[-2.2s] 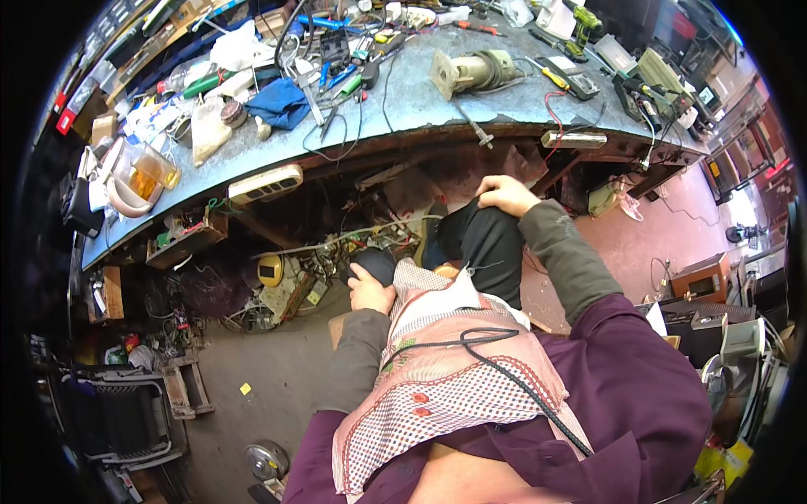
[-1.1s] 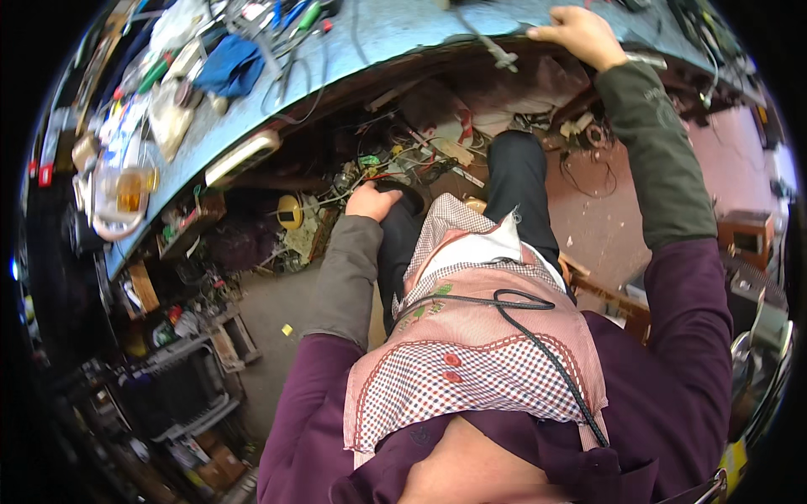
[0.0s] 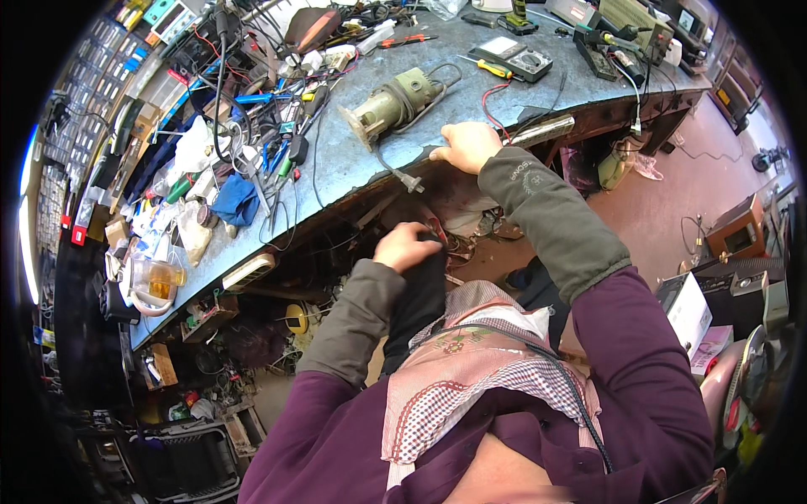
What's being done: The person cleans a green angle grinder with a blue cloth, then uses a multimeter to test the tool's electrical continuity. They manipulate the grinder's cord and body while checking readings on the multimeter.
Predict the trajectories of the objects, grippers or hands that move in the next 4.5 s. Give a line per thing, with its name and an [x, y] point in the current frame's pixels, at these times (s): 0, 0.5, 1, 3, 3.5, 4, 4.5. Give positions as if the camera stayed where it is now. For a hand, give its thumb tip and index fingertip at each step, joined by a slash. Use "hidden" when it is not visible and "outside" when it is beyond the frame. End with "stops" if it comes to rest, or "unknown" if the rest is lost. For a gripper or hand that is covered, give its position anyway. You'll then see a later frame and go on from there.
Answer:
blue cloth: [236, 200] [236, 200] [236, 200] [233, 197] [248, 117] [428, 91] [401, 89]
left hand: [433, 242]/[421, 242] [340, 148]/[332, 149] [301, 157]/[289, 152] [244, 202]/[228, 200] [244, 114]/[238, 103] [379, 139]/[364, 112] [379, 137]/[366, 113]
right hand: [433, 157]/[451, 143] [511, 257]/[521, 263] [564, 263]/[570, 272] [454, 104]/[471, 116] [464, 89]/[461, 100] [415, 103]/[407, 73] [392, 84]/[391, 75]

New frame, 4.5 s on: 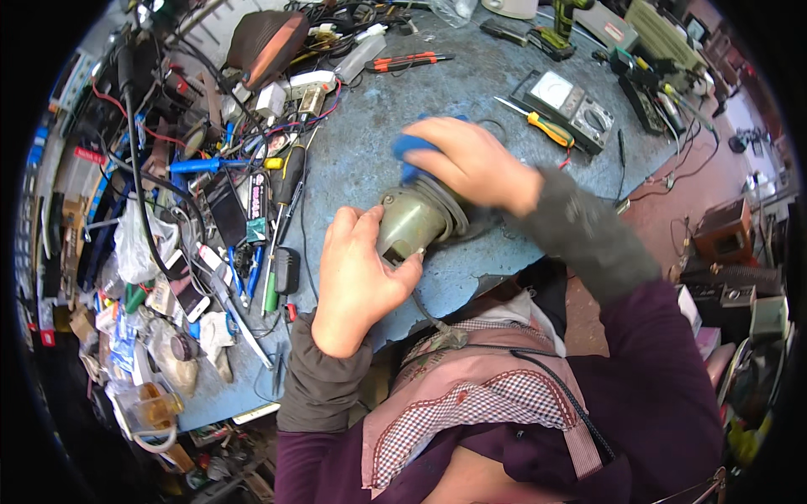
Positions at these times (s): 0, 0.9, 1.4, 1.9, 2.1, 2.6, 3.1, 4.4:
green corded power tool (grinder): [422, 212] [424, 166] [368, 166] [359, 171] [342, 158] [344, 166] [438, 269] [444, 160]
blue cloth: [416, 147] [393, 165] [432, 166] [490, 93] stops
left hand: [410, 256]/[381, 209] [336, 196]/[352, 195] [303, 183]/[340, 193] [293, 195]/[336, 193] [287, 199]/[339, 190] [290, 200]/[344, 193] [345, 237]/[379, 227] [383, 150]/[392, 160]
right hand: [418, 160]/[412, 139] [417, 254]/[415, 237] [407, 221]/[408, 202] [449, 226]/[466, 199] [440, 207]/[452, 208] [759, 163]/[752, 185] [544, 186]/[479, 208] [515, 162]/[486, 168]

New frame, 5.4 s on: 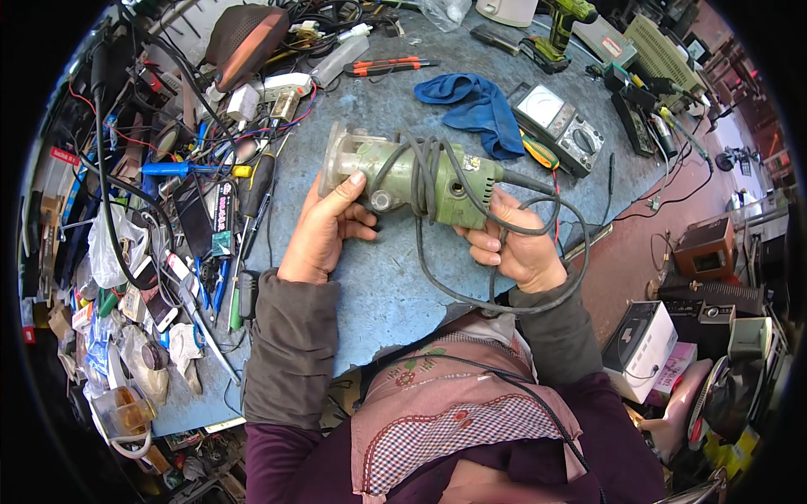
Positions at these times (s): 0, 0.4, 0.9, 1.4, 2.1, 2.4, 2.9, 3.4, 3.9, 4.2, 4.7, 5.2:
green corded power tool (grinder): [420, 178] [423, 177] [328, 184] [353, 224] [351, 219] [360, 219] [351, 220] [359, 218] [363, 217] [370, 216] [373, 220] [357, 215]
left hand: [354, 171]/[364, 174] [359, 170]/[367, 170] [246, 163]/[291, 129] [298, 204]/[309, 136] [345, 207]/[330, 158] [350, 206]/[330, 163] [360, 233]/[335, 164] [386, 218]/[339, 198] [388, 215]/[343, 195] [390, 212]/[344, 194] [385, 206]/[332, 188] [367, 206]/[321, 186]
right hand: [496, 190]/[465, 190] [511, 180]/[466, 186] [433, 224]/[380, 146] [487, 210]/[438, 171] [490, 51]/[477, 42] [561, 110]/[553, 100] [530, 164]/[541, 127] [528, 132]/[530, 113] [589, 193]/[589, 182] [511, 305]/[509, 299] [479, 253]/[478, 244] [448, 287]/[444, 282]

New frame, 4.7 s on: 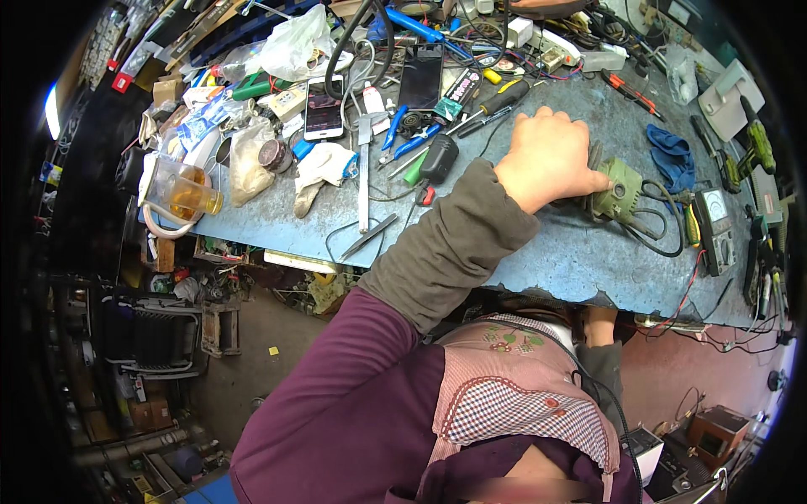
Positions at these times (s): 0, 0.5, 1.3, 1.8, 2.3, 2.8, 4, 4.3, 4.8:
green corded power tool (grinder): [603, 186] [598, 175] [594, 176] [544, 164] [598, 193] [598, 193] [598, 193] [589, 187] [582, 188]
black plastic toolbox: hidden hidden [623, 413] [656, 295] [674, 301] [675, 307] [699, 304] stops
red-handled screwdriver: hidden hidden hidden hidden hidden [659, 339] [647, 252] [621, 159] [623, 165]
left hand: [601, 186]/[567, 144] [594, 176]/[563, 136] [586, 144]/[551, 132] [531, 131]/[496, 120] [606, 358]/[657, 292] [616, 338]/[644, 294] [596, 185]/[618, 171] [590, 171]/[596, 165] [585, 175]/[590, 164]
right hand: [593, 284]/[596, 277] [560, 291]/[559, 285] [645, 463]/[655, 437] [678, 360]/[676, 338] [636, 365]/[688, 335] [696, 378]/[686, 354] [651, 254]/[657, 242] [624, 166]/[628, 147] [612, 163]/[623, 143]

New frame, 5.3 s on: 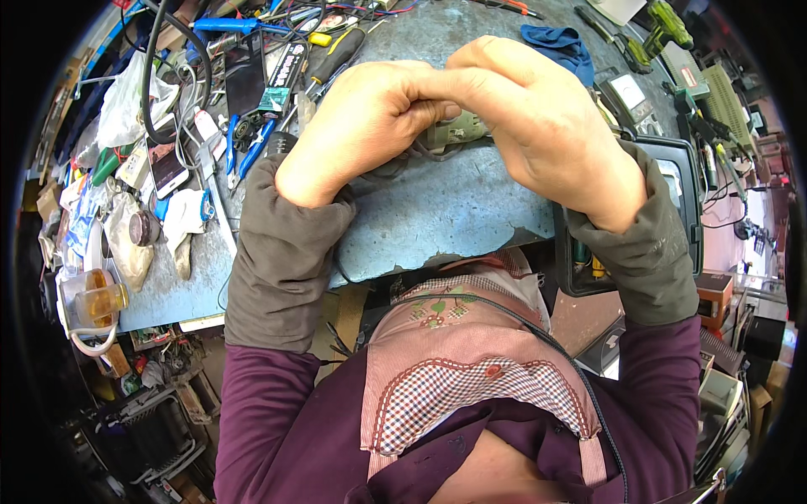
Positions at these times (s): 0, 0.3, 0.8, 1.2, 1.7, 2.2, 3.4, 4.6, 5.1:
green corded power tool (grinder): [451, 131] [438, 126] [436, 120] [438, 120] [436, 120] [437, 119] [431, 114] [458, 116] [401, 118]
red-handled screwdriver: [488, 85] [484, 88] [477, 93] [494, 95] [484, 98] [474, 101] hidden [500, 87] [640, 255]
left hand: [453, 110]/[453, 96] [433, 102]/[442, 86] [419, 104]/[431, 88] [423, 106]/[431, 92] [424, 106]/[429, 95] [426, 105]/[432, 93] [443, 125]/[446, 98] [448, 122]/[447, 106] [412, 62]/[415, 61]
right hand: [465, 101]/[438, 82] [459, 109]/[429, 47] [468, 106]/[447, 38] [472, 114]/[447, 46] [473, 115]/[441, 67] [473, 116]/[442, 66] [473, 117]/[441, 76] [499, 101]/[476, 43] [632, 262]/[684, 228]

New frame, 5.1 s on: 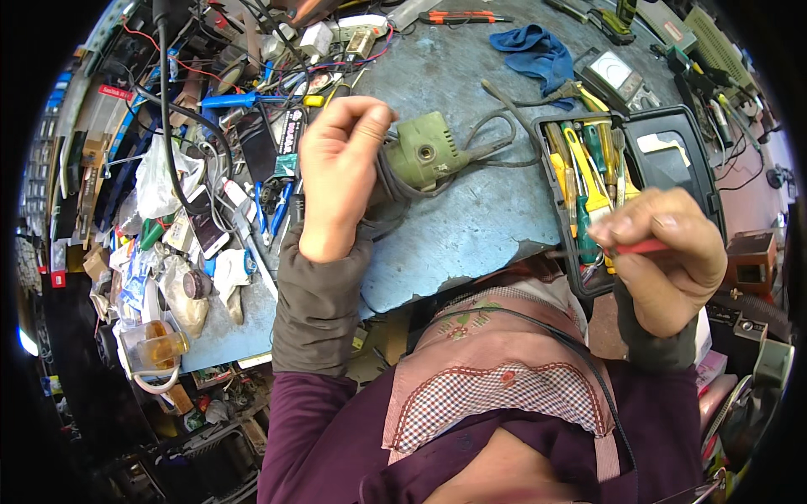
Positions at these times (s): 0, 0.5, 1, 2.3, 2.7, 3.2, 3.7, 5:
black plastic toolbox: [618, 183] [624, 195] [621, 196] [657, 216] [650, 217] [645, 203] [613, 184] [594, 180]
red-handled screwdriver: [637, 246] [652, 259] [667, 266] hidden hidden hidden hidden [643, 264]
left hand: [384, 114]/[388, 112] [312, 115]/[323, 106] [316, 117]/[322, 108] [318, 146]/[320, 143] [322, 158]/[324, 154] [325, 149]/[328, 146] [314, 140]/[319, 139] [321, 143]/[324, 142]
right hand: [615, 259]/[648, 215] [651, 267]/[666, 227] [671, 275]/[683, 238] [707, 246]/[697, 238] [699, 252]/[694, 247] [689, 234]/[687, 229] [677, 209]/[656, 191] [672, 234]/[644, 218]

